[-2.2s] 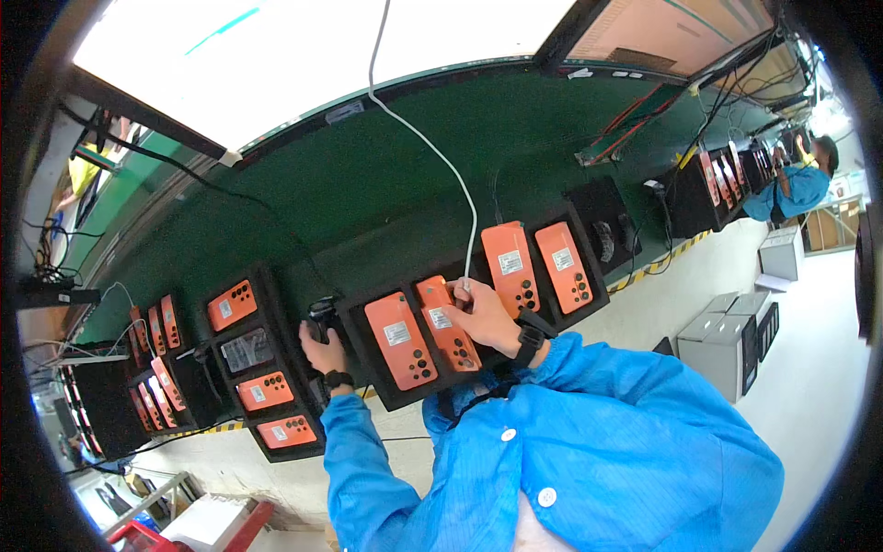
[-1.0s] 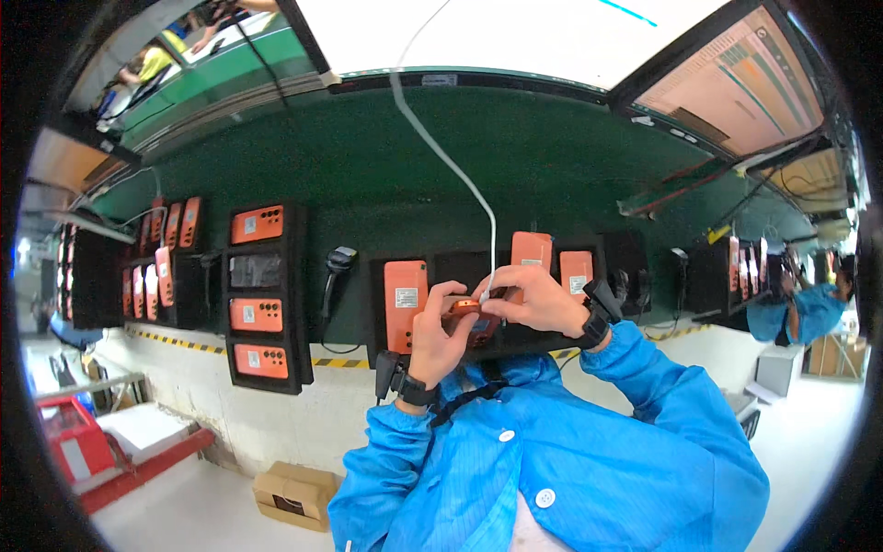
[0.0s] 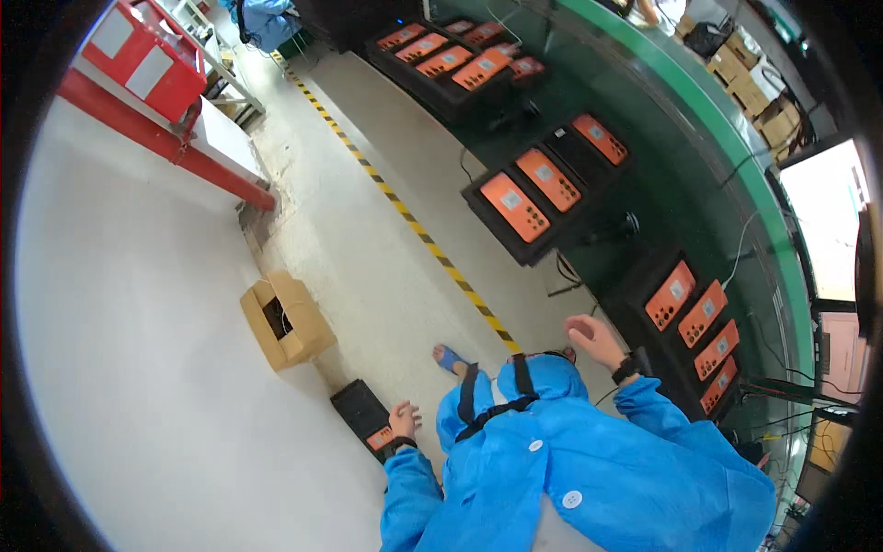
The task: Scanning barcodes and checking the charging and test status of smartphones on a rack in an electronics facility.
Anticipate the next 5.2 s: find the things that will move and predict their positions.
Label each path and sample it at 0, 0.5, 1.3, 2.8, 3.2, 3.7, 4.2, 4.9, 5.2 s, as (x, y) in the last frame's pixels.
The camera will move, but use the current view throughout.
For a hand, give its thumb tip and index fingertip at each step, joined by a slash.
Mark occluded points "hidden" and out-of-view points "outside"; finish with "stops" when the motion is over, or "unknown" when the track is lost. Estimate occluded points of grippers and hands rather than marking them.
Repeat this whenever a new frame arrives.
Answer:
orange smartphone: hidden (485, 33) (485, 33) (496, 46) (431, 15) (426, 8) (414, 6) (405, 9) (404, 9)
white USB cable: hidden hidden outside outside (544, 23) (530, 0) outside stops
left hand: (410, 408)/(408, 403) (344, 365)/(343, 362) (329, 149)/(332, 150) (395, 51)/(392, 54) (423, 13)/(435, 19) (406, 18)/(413, 29) (402, 15)/(415, 24) (393, 17)/(409, 27) (393, 15)/(409, 28)
right hand: (572, 334)/(568, 322) (480, 308)/(483, 306) (433, 224)/(435, 235) (489, 45)/(519, 38) (454, 12)/(448, 16) outside (430, 2)/(426, 1) outside (447, 2)/outside

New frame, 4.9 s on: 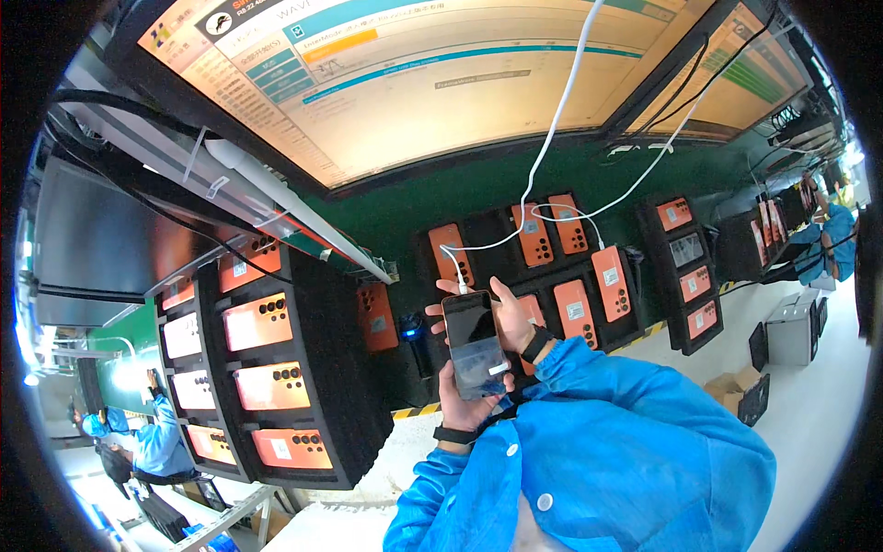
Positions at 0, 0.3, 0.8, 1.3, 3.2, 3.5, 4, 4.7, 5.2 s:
orange smartphone: (475, 345) (479, 347) (478, 356) (473, 355) (438, 353) (439, 358) (447, 355) (479, 352) (486, 348)
white USB cable: (545, 149) (537, 147) (552, 149) (576, 147) (562, 166) (542, 152) (540, 146) (546, 136) (533, 151)
left hand: (448, 361)/(492, 347) (454, 364)/(498, 348) (455, 369)/(499, 363) (449, 366)/(489, 353) (426, 369)/(450, 354) (425, 375)/(451, 361) (449, 378)/(449, 360) (398, 333)/(387, 329) (412, 340)/(423, 350)
right hand: (496, 273)/(440, 286) (496, 272)/(439, 291) (472, 282)/(473, 299) (470, 291)/(462, 295) (480, 326)/(468, 341) (485, 324)/(478, 336) (496, 314)/(476, 325) (503, 318)/(510, 314) (508, 313)/(512, 313)

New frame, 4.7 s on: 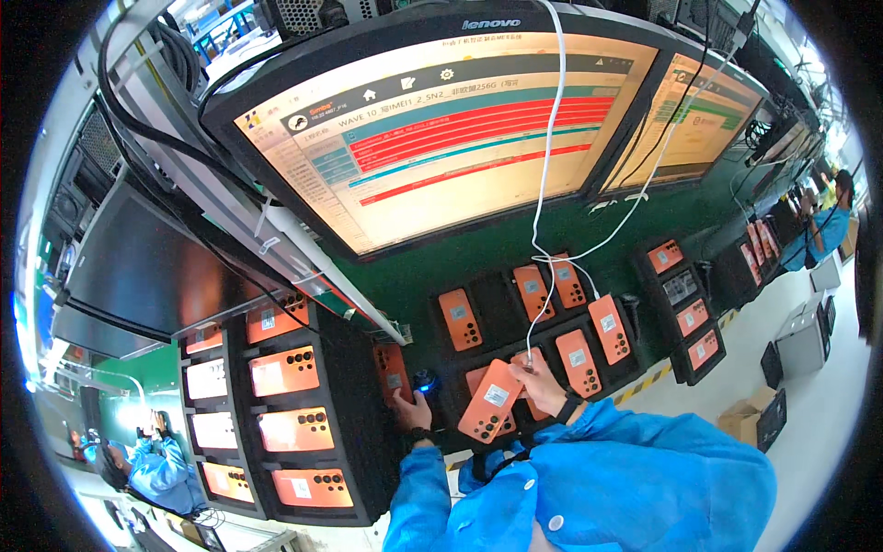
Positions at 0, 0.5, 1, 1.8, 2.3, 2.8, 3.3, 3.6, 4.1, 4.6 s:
black barcode scanner with blue light: (425, 386) (437, 402) (430, 405) (477, 423) (475, 420) (474, 425) (472, 424) (414, 403) (437, 376) (431, 387)
white USB cable: (541, 200) (533, 215) (531, 228) (517, 209) (518, 206) (519, 215) (521, 216) (517, 220) (517, 217) (533, 217)
left hand: (414, 389)/(403, 386) (427, 396)/(438, 406) (413, 407)/(434, 419) (448, 426)/(474, 447) (448, 425)/(470, 446) (447, 430)/(471, 447) (444, 429)/(470, 451) (403, 404)/(424, 418) (452, 392)/(445, 387) (431, 402)/(424, 400)
right hand: (512, 369)/(518, 365) (516, 365)/(520, 364) (516, 368)/(521, 368) (492, 369)/(505, 372) (492, 368)/(502, 371) (493, 369)/(505, 375) (493, 365)/(506, 370) (495, 368)/(506, 370) (488, 369)/(502, 373) (510, 360)/(523, 366)

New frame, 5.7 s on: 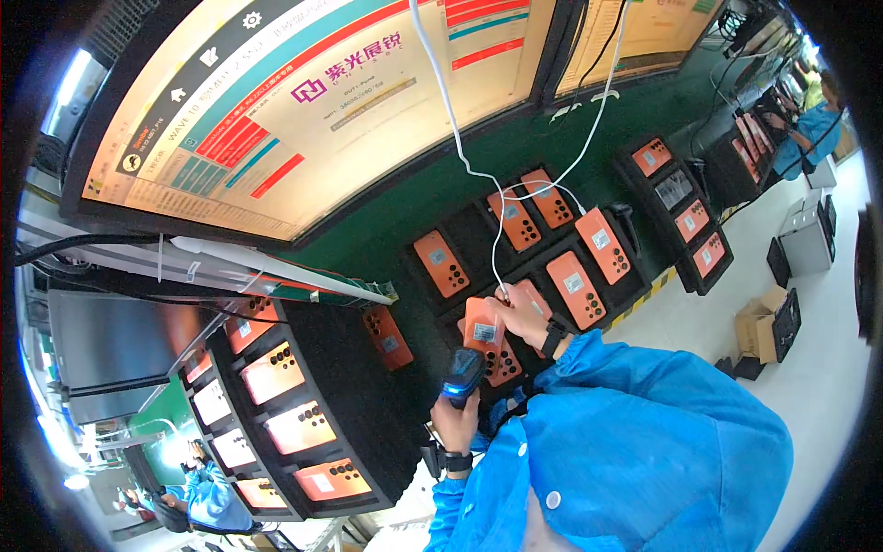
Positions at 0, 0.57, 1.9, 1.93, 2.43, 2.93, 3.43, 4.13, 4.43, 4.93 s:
orange smartphone: (483, 335) (487, 358) (461, 281) (464, 272) (467, 238) stops
orange smartphone: (575, 290) (575, 290) (575, 290) (575, 290) (575, 290) (575, 290) (575, 290) (575, 290) (579, 295) (605, 294)
black barcode scanner with blue light: (462, 377) (420, 354) stops
black barcode scanner: (622, 221) (622, 221) (622, 221) (622, 221) (622, 221) (625, 234) (628, 248) (631, 226) (605, 232) (620, 227)
white USB cable: (459, 145) (442, 161) (462, 141) (448, 143) (456, 115) stops
white USB cable: (586, 144) (586, 144) (586, 144) (586, 144) (584, 104) (593, 167) (648, 156) (651, 115) (637, 104) (597, 170)
left hand: (471, 391)/(460, 390) (472, 350)/(469, 346) (454, 280)/(451, 276) (451, 267)/(446, 263) (465, 261)/(455, 248) (508, 351)/(506, 345) (536, 352)/(533, 345) (573, 300)/(556, 290) (559, 291)/(547, 281) (587, 303)/(580, 292)
right hand: (487, 299)/(503, 305) (483, 323)/(498, 325) (561, 282)/(563, 262) (573, 274)/(577, 255) (572, 225)/(576, 225) (610, 219)/(614, 215) (630, 265)/(629, 249) (628, 247)/(632, 235) (613, 230)/(616, 234) (597, 281)/(592, 281)

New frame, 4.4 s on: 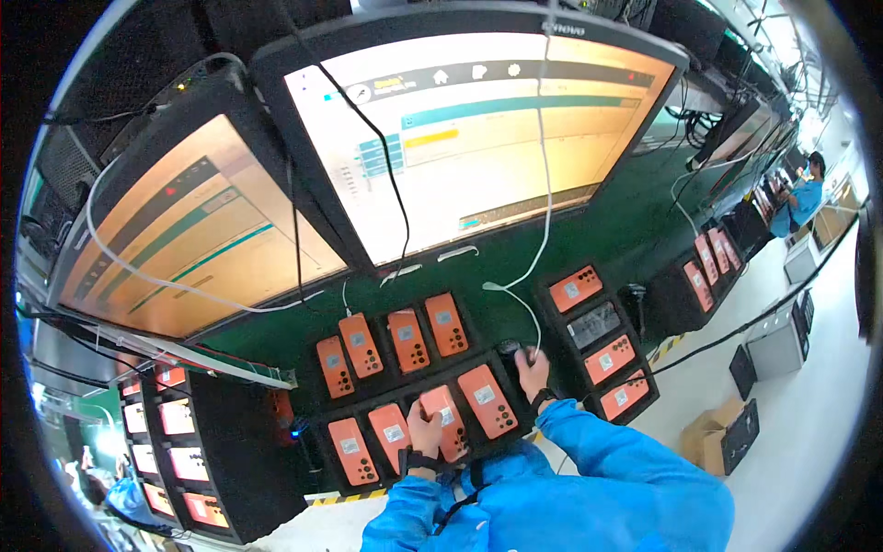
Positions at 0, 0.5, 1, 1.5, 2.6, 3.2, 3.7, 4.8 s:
orange smartphone: hidden hidden hidden hidden (709, 261) (709, 261) (706, 265) (655, 207)
orange smartphone: hidden hidden hidden hidden (701, 286) (701, 286) (701, 286) (638, 214)
orange smartphone: hidden hidden hidden hidden (718, 251) (718, 251) (701, 264) (663, 206)
orange smartphone: hidden hidden hidden hidden (724, 251) (724, 251) (724, 251) (674, 202)
black foam phone tray: hidden hidden hidden hidden (709, 264) (709, 264) (709, 264) (655, 208)
white USB cable: hidden hidden hidden hidden (693, 166) (693, 166) (675, 172) (623, 175)
white USB cable: (546, 235) (357, 349) (408, 332) (418, 336) hidden hidden hidden hidden
left hand: (439, 409)/(430, 398) (452, 430)/(449, 418) (458, 431)/(454, 420) (439, 410)/(434, 398) (690, 395)/(690, 375) (687, 265)/(678, 252) (674, 241)/(670, 250) (600, 229)/(594, 225)
right hand: (521, 355)/(526, 359) (456, 415)/(453, 413) (460, 421)/(459, 418) (491, 430)/(491, 408) (704, 424)/(701, 423) (721, 252)/(719, 249) (685, 237)/(685, 244) (670, 202)/(673, 205)

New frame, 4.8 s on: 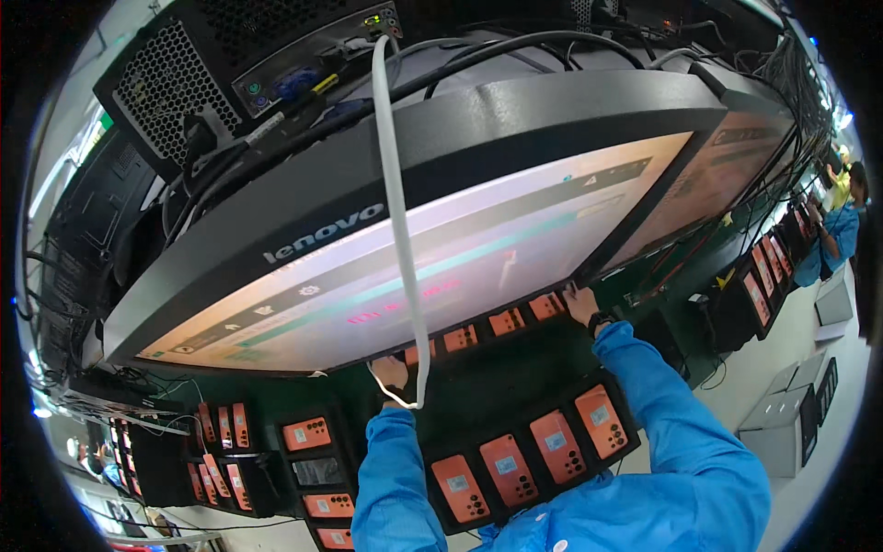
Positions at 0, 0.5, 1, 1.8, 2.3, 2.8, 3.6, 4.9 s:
orange smartphone: (461, 338) (505, 304) stops
orange smartphone: (418, 352) (470, 315) stops
orange smartphone: (506, 322) (538, 292) stops
orange smartphone: (546, 306) (572, 282) stops
black foam phone tray: (483, 330) (522, 299) stops
orange smartphone: (602, 421) (602, 421) (602, 421) (602, 421) (600, 418) (613, 431) (598, 403) (598, 403)
black barcode scanner: (393, 457) (393, 457) (393, 457) (393, 457) (393, 457) (393, 457) (393, 457) (446, 499)
black barcode scanner: hidden (616, 381) (622, 421) (610, 372) (653, 376) stops
white USB cable: (411, 290) (363, 384) (412, 373) (411, 360) (413, 363) (454, 372) (440, 354) (448, 365)
thin black USB cable: hidden hidden hidden hidden (611, 330) (617, 352) (583, 330) (583, 330)
left hand: (397, 354)/(387, 350) (480, 448)/(490, 458) (568, 429)/(563, 432) (588, 409)/(572, 410) (585, 408)/(573, 401) (597, 431)/(594, 423) (488, 470)/(482, 471) (453, 515)/(448, 513)
right hand: (566, 292)/(576, 295) (613, 393)/(622, 384) (633, 434)/(637, 426) (608, 384)/(619, 383) (611, 378)/(605, 378) (617, 407)/(615, 402) (531, 453)/(520, 452) (456, 466)/(461, 472)

